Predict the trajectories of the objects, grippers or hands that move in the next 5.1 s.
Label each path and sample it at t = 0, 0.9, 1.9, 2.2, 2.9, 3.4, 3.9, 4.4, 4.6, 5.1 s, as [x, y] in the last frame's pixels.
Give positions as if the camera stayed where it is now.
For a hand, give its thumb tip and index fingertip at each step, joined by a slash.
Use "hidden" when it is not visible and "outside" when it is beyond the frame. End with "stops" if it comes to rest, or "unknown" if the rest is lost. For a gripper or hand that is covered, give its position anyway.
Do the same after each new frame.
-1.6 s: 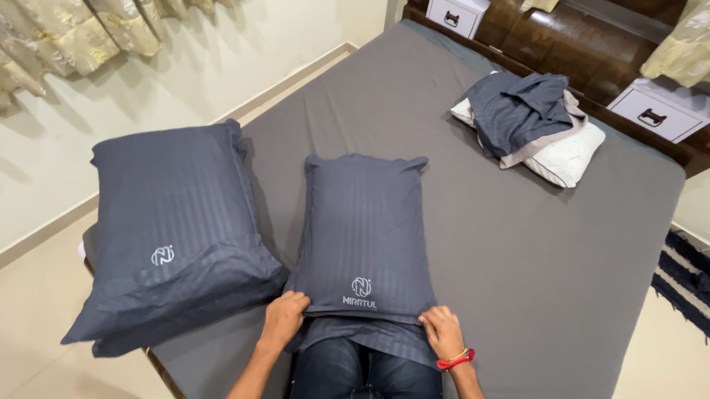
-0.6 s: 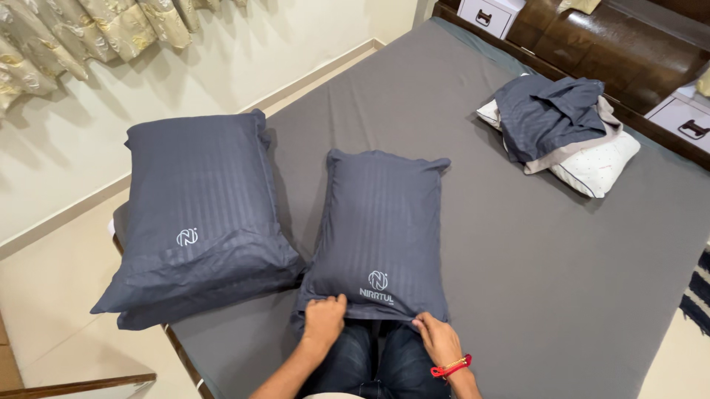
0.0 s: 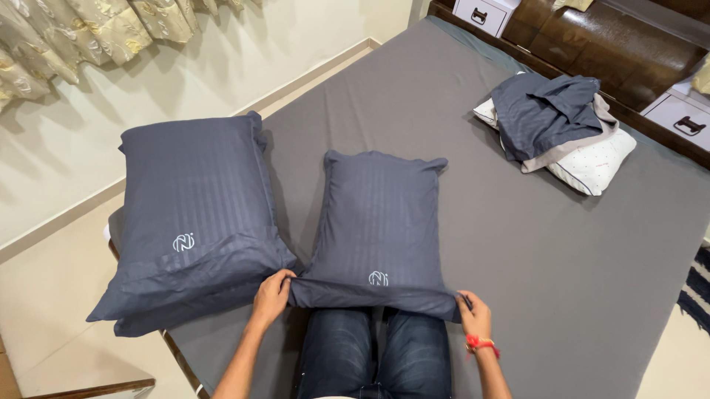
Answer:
small navy striped pillow: [380, 233] [383, 230] [384, 218] [384, 214] [386, 217] [382, 214] [382, 215] [382, 243] [380, 251] [385, 254]
left hand: [289, 281]/[290, 275] [362, 302]/[350, 267] [369, 277]/[357, 239] [371, 261]/[357, 230] [370, 251]/[358, 228] [371, 255]/[360, 223] [341, 258]/[339, 253] [342, 286]/[339, 284] [349, 299]/[344, 290] [351, 319]/[347, 316]
right hand: [457, 294]/[457, 292] [424, 296]/[440, 282] [390, 261]/[405, 253] [389, 248]/[408, 244] [395, 250]/[414, 243] [395, 244]/[410, 238] [429, 264]/[431, 265] [434, 303]/[436, 303] [417, 308]/[422, 305] [425, 317]/[429, 316]

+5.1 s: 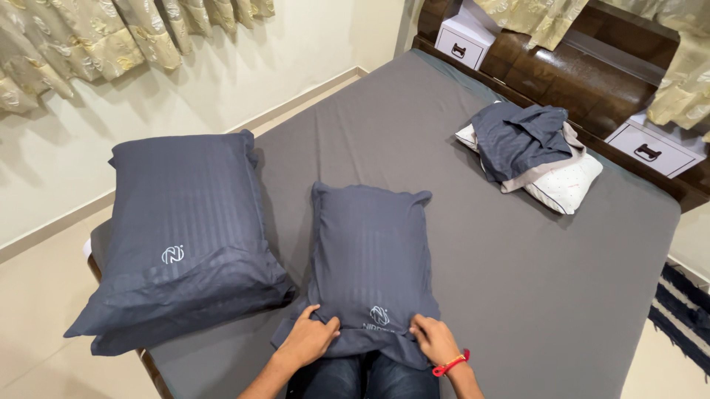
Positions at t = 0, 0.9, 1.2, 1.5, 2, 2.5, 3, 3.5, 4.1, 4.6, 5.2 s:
left hand: [339, 331]/[335, 328] [338, 297]/[330, 271] [349, 287]/[344, 279] [349, 291]/[346, 289] [347, 294]/[345, 289] [341, 287]/[332, 277] [371, 301]/[362, 265] [372, 297]/[360, 266] [353, 295]/[348, 288] [356, 303]/[346, 298] [349, 293]/[336, 272]
right hand: [411, 328]/[415, 326] [443, 305]/[453, 293] [397, 294]/[401, 283] [393, 285]/[395, 285] [393, 296]/[394, 296] [408, 289]/[415, 287] [367, 307]/[385, 274] [368, 304]/[384, 275] [390, 297]/[396, 298] [394, 300]/[395, 301] [422, 297]/[435, 287]

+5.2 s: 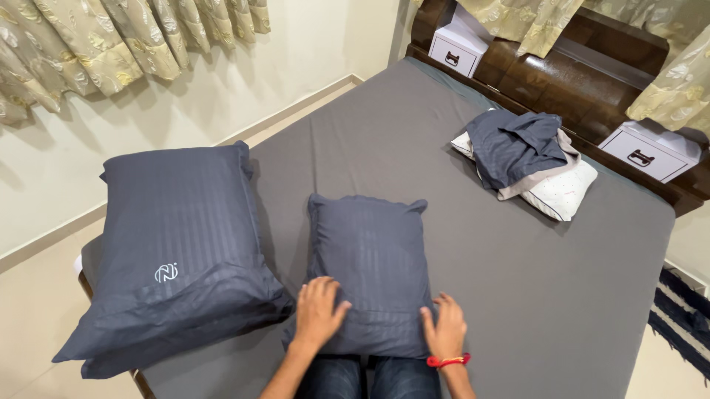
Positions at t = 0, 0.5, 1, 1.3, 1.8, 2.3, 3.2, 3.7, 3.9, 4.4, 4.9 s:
small navy striped pillow: [367, 275] [369, 274] [370, 277] [370, 270] [319, 201] [251, 270] [313, 192] stops
white dotted pillow: [549, 183] [549, 183] [549, 183] [549, 183] [549, 183] [549, 183] [549, 183] [535, 271] [527, 263] [452, 271] [427, 248]
navy pillowcase: [515, 146] [515, 146] [515, 146] [515, 146] [515, 146] [515, 146] [454, 182] [480, 213] [475, 206] [410, 214] [393, 187]
beige pillow cover: [539, 176] [539, 176] [539, 176] [539, 176] [539, 176] [539, 176] [539, 176] [549, 226] [540, 220] [465, 236] [444, 211]
left hand: [350, 305]/[337, 284] [369, 326]/[347, 276] [359, 312]/[320, 271] [358, 303]/[327, 259] [310, 245]/[275, 218] [321, 283]/[315, 226] [348, 361]/[353, 303] [359, 321]/[361, 298] [358, 348]/[365, 296] [381, 266]/[371, 256] [348, 207]/[342, 211]
right hand: [424, 309]/[436, 299] [403, 305]/[420, 286] [403, 310]/[434, 296] [402, 299]/[424, 282] [356, 233]/[379, 214] [335, 280]/[339, 247] [444, 251]/[447, 221] [454, 269]/[461, 246] [452, 257]/[457, 237] [386, 263]/[395, 248] [387, 225]/[398, 204]

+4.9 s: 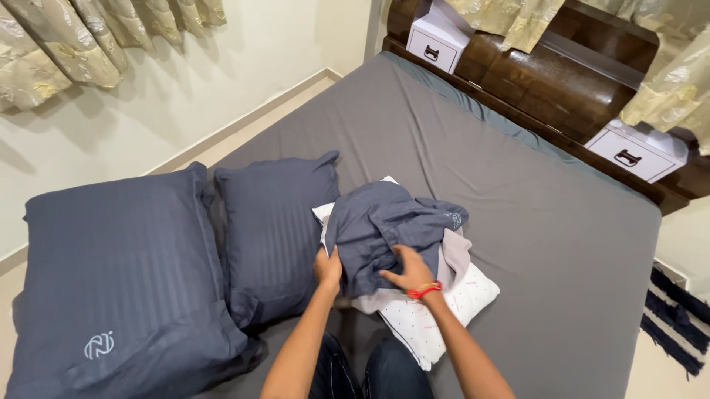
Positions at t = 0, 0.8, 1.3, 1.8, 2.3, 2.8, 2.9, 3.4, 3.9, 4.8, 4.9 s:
white dotted pillow: [427, 305] [425, 308] [423, 292] [409, 300] [387, 345] [387, 345] [387, 345] outside outside stops
navy pillowcase: [388, 231] [445, 204] [454, 210] [439, 224] [412, 289] [487, 280] [495, 302] [506, 315] stops
beige pillow cover: [449, 264] [469, 254] [480, 259] [423, 261] [364, 290] [342, 296] [350, 295] [354, 301] [317, 321] [334, 351] [338, 342]
left hand: [335, 245]/[329, 247] [343, 250]/[342, 253] [374, 277]/[353, 255] [392, 295]/[385, 282] [363, 283]/[347, 265] [278, 283]/[264, 268] [307, 293]/[282, 272] [280, 309]/[276, 287] [333, 340]/[314, 316] [342, 365]/[335, 343] [321, 341]/[326, 328]
right hand: [380, 274]/[394, 246] [496, 197]/[501, 193] [453, 242]/[457, 237] [454, 243]/[443, 238] [393, 279]/[384, 291] [480, 271]/[510, 255] [451, 306]/[479, 282] outside/[431, 368] [413, 324]/[411, 310] [435, 326]/[421, 314] [439, 319]/[429, 304]

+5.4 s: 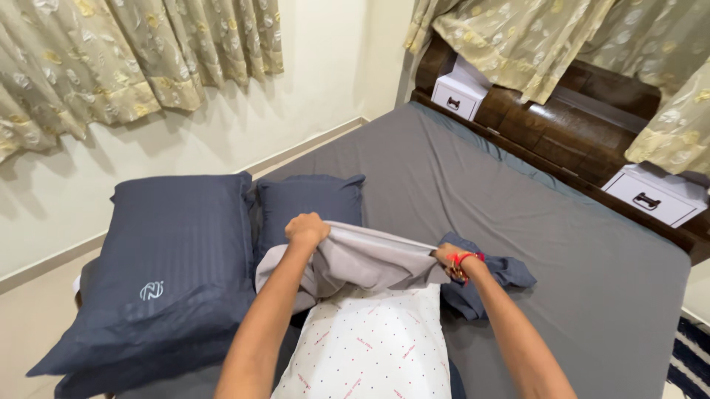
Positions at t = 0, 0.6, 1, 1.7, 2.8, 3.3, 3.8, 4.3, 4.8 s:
beige pillow cover: [349, 264] [397, 180] [378, 241] [371, 281] [366, 278] [364, 276] [369, 277] [367, 273] [412, 229]
left hand: [319, 226]/[316, 233] [355, 123]/[358, 112] [336, 252]/[321, 241] [321, 316]/[317, 307] [411, 314]/[410, 309] [412, 316]/[414, 310] [388, 312]/[392, 304] [344, 296]/[346, 290] [382, 207]/[389, 185]
right hand: [433, 254]/[437, 264] [497, 164]/[505, 150] [449, 277]/[460, 269] [450, 322]/[459, 305] [422, 316]/[423, 308] [420, 313]/[422, 312] [437, 312]/[440, 307] [448, 311]/[452, 302] [497, 217]/[490, 211]

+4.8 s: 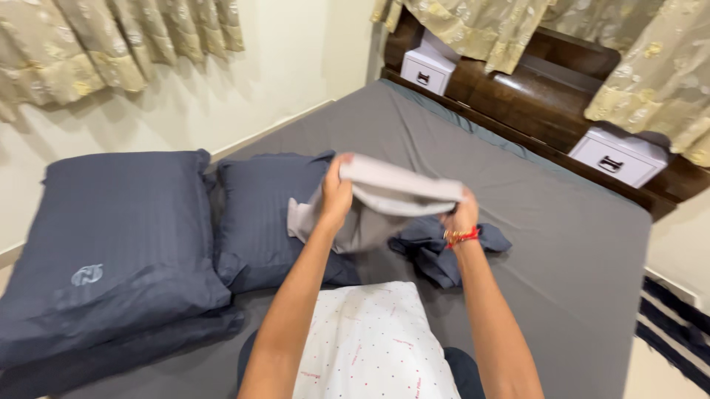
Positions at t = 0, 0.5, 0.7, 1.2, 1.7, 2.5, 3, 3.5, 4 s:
white dotted pillow: [366, 349] [366, 349] [366, 349] [359, 374] [354, 373] [366, 369] stops
beige pillow cover: [377, 205] [377, 240] [367, 245] [374, 238] stops
left hand: [344, 183]/[350, 160] [315, 286]/[304, 270] [309, 297]/[303, 286] [318, 280]/[316, 265] [312, 285]/[308, 277] [322, 294]/[320, 286] [334, 306]/[328, 302] [325, 302]/[322, 288] [323, 301]/[318, 294]
right hand: [461, 188]/[454, 182] [411, 289]/[411, 279] [418, 298]/[415, 287] [315, 339]/[325, 312] [316, 342]/[347, 321] [334, 316]/[358, 293] [371, 293]/[369, 280] [390, 286]/[395, 272] [390, 289]/[395, 280]

